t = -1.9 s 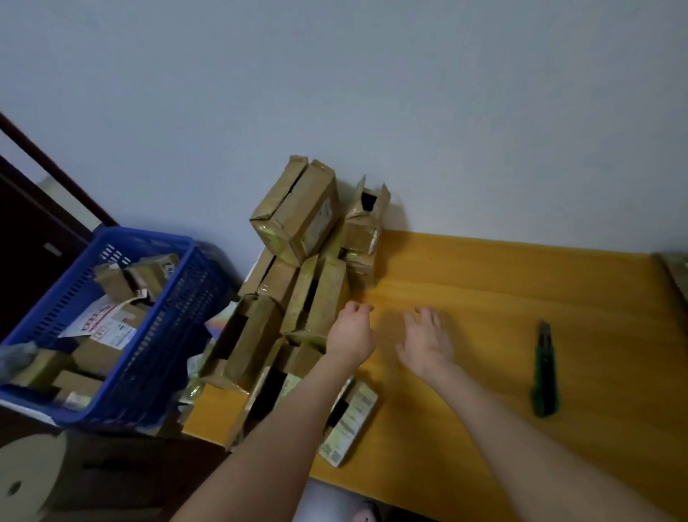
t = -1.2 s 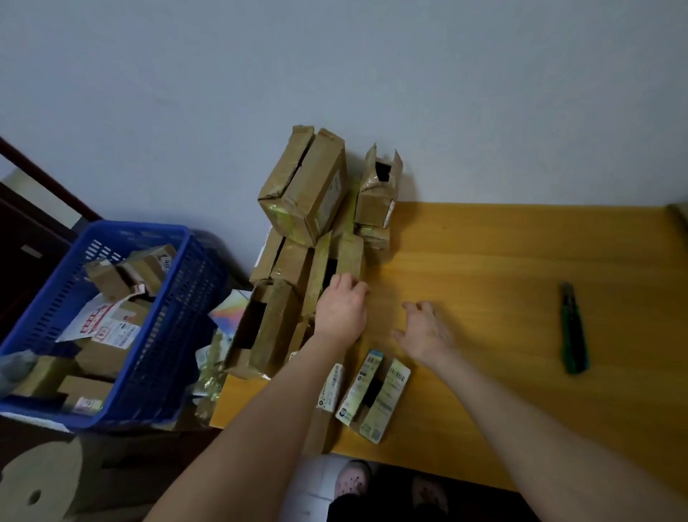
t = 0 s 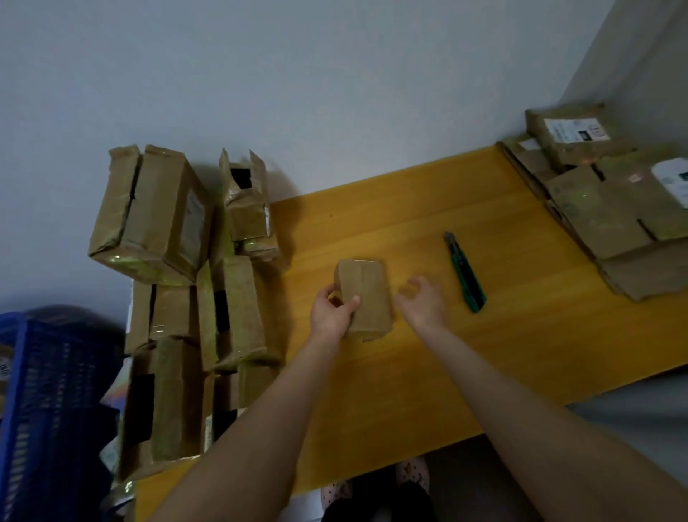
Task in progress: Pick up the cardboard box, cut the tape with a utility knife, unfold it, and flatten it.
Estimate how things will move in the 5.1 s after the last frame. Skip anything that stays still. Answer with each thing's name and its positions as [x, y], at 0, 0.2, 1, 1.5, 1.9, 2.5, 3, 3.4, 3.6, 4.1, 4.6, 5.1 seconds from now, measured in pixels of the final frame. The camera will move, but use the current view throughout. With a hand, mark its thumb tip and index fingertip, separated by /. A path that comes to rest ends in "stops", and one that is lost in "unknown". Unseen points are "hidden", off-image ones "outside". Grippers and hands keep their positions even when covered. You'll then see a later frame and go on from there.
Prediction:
green utility knife: [464, 273] [459, 263] [380, 311] [369, 309] [387, 323] [397, 342] [400, 347] [400, 355] [407, 361] [369, 336] [375, 330] [370, 340]
small cardboard box with yellow-blue label: [363, 297] [367, 293] [335, 316] [327, 328] [340, 324] [340, 321] [341, 322] [341, 322] [341, 322] [338, 339] [337, 332] [338, 321]
left hand: [359, 296]/[336, 285] [357, 293]/[337, 281] [356, 337]/[299, 300] [326, 362]/[311, 301] [339, 350]/[332, 294] [341, 352]/[332, 291] [341, 350]/[331, 290] [341, 351]/[332, 291] [341, 349]/[332, 290] [344, 332]/[317, 339] [330, 325]/[313, 322] [330, 318]/[319, 314]
right hand: [396, 292]/[410, 280] [437, 294]/[450, 266] [375, 319]/[396, 301] [356, 310]/[363, 314] [381, 319]/[381, 319] [391, 338]/[388, 316] [389, 346]/[388, 318] [388, 356]/[389, 325] [397, 364]/[395, 332] [360, 327]/[365, 331] [367, 323]/[371, 320] [362, 334]/[367, 311]

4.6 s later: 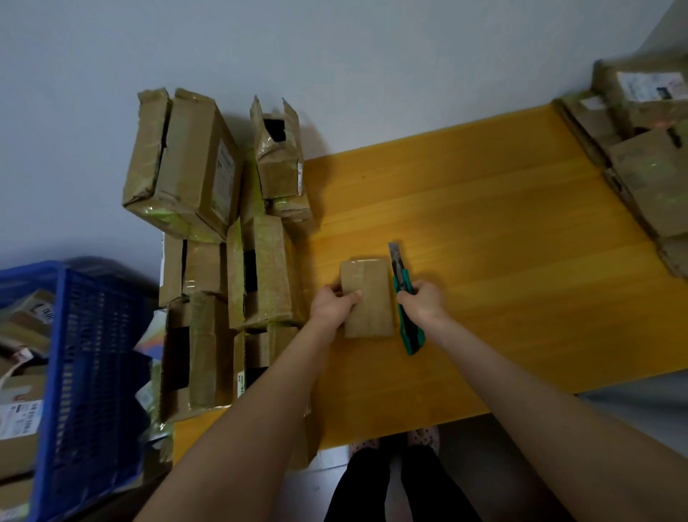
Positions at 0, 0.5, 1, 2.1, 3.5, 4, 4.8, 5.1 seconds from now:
green utility knife: [405, 298] [401, 308] [402, 292] [418, 287] [432, 307] [440, 317] [432, 275] [438, 283]
small cardboard box with yellow-blue label: [367, 298] [368, 287] [374, 287] [363, 274] [377, 283] [377, 282] [373, 306] [375, 306]
left hand: [360, 291]/[342, 287] [361, 284]/[349, 279] [368, 282]/[351, 275] [354, 272]/[304, 255] [367, 308]/[369, 257] [368, 309]/[369, 255] [375, 313]/[347, 282] [381, 317]/[343, 273]
right hand: [400, 291]/[403, 289] [397, 302]/[402, 279] [402, 293]/[407, 264] [418, 287]/[417, 285] [434, 307]/[435, 290] [432, 321]/[436, 311] [437, 289]/[439, 270] [379, 302]/[396, 319]

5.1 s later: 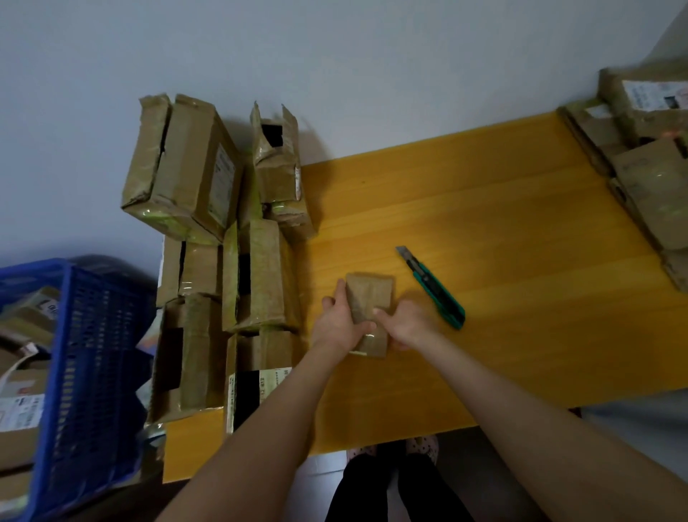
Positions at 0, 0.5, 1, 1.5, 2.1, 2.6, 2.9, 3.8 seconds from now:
small cardboard box with yellow-blue label: [369, 312] [371, 314] [372, 312] [380, 258] [392, 267] [375, 229] [387, 228] [382, 224]
left hand: [374, 323]/[338, 278] [366, 313]/[342, 290] [347, 298]/[346, 312] [348, 233]/[348, 249] [380, 217]/[365, 239] [371, 221]/[318, 198] [347, 235]/[341, 204] [315, 200]/[323, 201]
right hand: [373, 309]/[390, 326] [380, 309]/[387, 323] [369, 306]/[390, 322] [409, 250]/[402, 251] [403, 249]/[427, 190] [436, 207]/[431, 215] [441, 213]/[427, 226] [447, 246]/[425, 197]

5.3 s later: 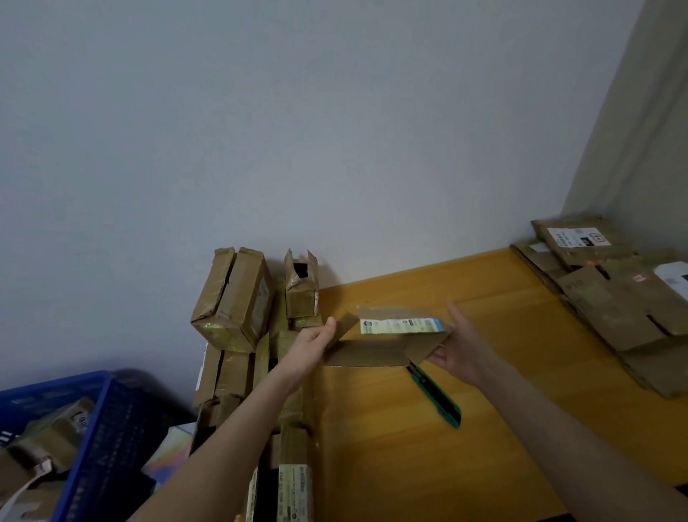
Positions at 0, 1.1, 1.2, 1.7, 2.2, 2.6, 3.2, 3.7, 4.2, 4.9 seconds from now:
green utility knife: [433, 394] [433, 373] [436, 368] [455, 378] stops
small cardboard box with yellow-blue label: [385, 337] [379, 381] [380, 386] [389, 402] [383, 406] [384, 406] [385, 406] [458, 353] [629, 291] outside
left hand: [336, 315]/[349, 339] [347, 375]/[324, 362] [348, 382]/[325, 370] [356, 410]/[333, 379] [383, 411]/[372, 386] [383, 415]/[372, 391] [364, 413]/[338, 392] [415, 356]/[403, 358] [577, 309]/[557, 300] [631, 282]/[601, 269]
right hand: [441, 300]/[416, 322] [449, 390]/[453, 371] [446, 381]/[448, 365] [410, 379]/[410, 355] [387, 410]/[385, 391] [388, 409]/[384, 386] [415, 420]/[430, 392] [496, 354]/[491, 336] [655, 287]/[654, 279] [672, 289]/[669, 269]

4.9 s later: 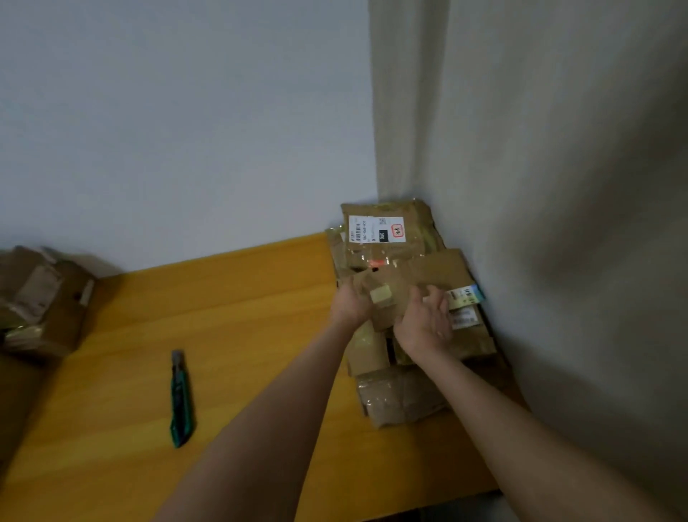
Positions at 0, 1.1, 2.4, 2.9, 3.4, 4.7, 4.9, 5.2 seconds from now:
green utility knife: [182, 399] [182, 399] [182, 399] hidden hidden [170, 399] [142, 383] [109, 402]
small cardboard box with yellow-blue label: [415, 286] hidden hidden [346, 308] stops
larger cardboard box with yellow tape: outside outside outside [80, 292] [122, 346] [136, 357] [131, 377] [117, 386]
left hand: [366, 300]/[353, 280] outside outside outside outside [56, 401]/[65, 336] [27, 433]/[52, 354] [23, 446]/[34, 359]
right hand: [400, 313]/[412, 286] outside outside outside [4, 376]/[60, 361] [147, 408]/[172, 402] [124, 379]/[144, 381] [84, 401]/[107, 398]

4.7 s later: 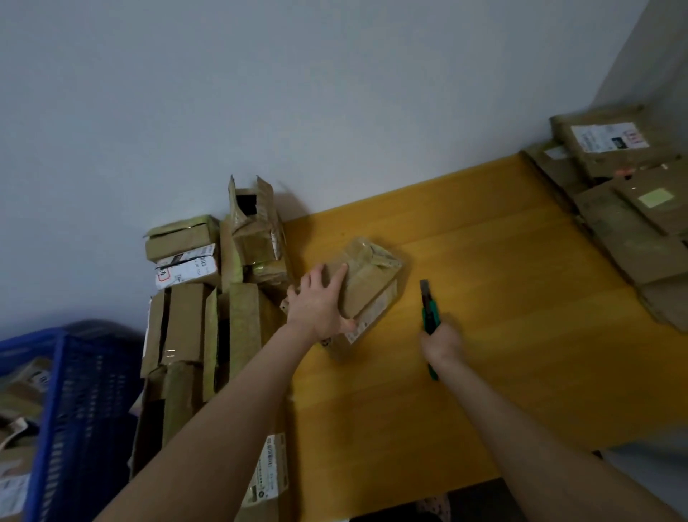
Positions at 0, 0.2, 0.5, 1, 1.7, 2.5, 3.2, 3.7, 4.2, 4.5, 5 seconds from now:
green utility knife: [431, 323] [430, 301] [422, 313] [428, 327] [400, 314] [401, 327] [396, 317] [398, 289] [402, 288] [396, 314] [366, 320]
larger cardboard box with yellow tape: [353, 294] [361, 315] [350, 332] [347, 326] [343, 327] [343, 336] [349, 344] [367, 342] [360, 348] [349, 343] [350, 339]
left hand: [358, 322]/[343, 260] [350, 352]/[356, 273] [366, 360]/[344, 278] [360, 354]/[344, 275] [361, 354]/[345, 280] [362, 326]/[323, 293] [346, 335]/[322, 324] [394, 362]/[342, 291] [352, 387]/[370, 295] [325, 377]/[301, 289] [318, 366]/[299, 281]
right hand: [421, 330]/[435, 326] [427, 295]/[430, 300] [412, 314]/[418, 314] [423, 341]/[421, 305] [429, 348]/[413, 336] [387, 330]/[397, 325] [380, 316]/[393, 311] [388, 295]/[398, 288] [391, 292]/[396, 285] [380, 311]/[383, 309] [368, 327]/[354, 311]

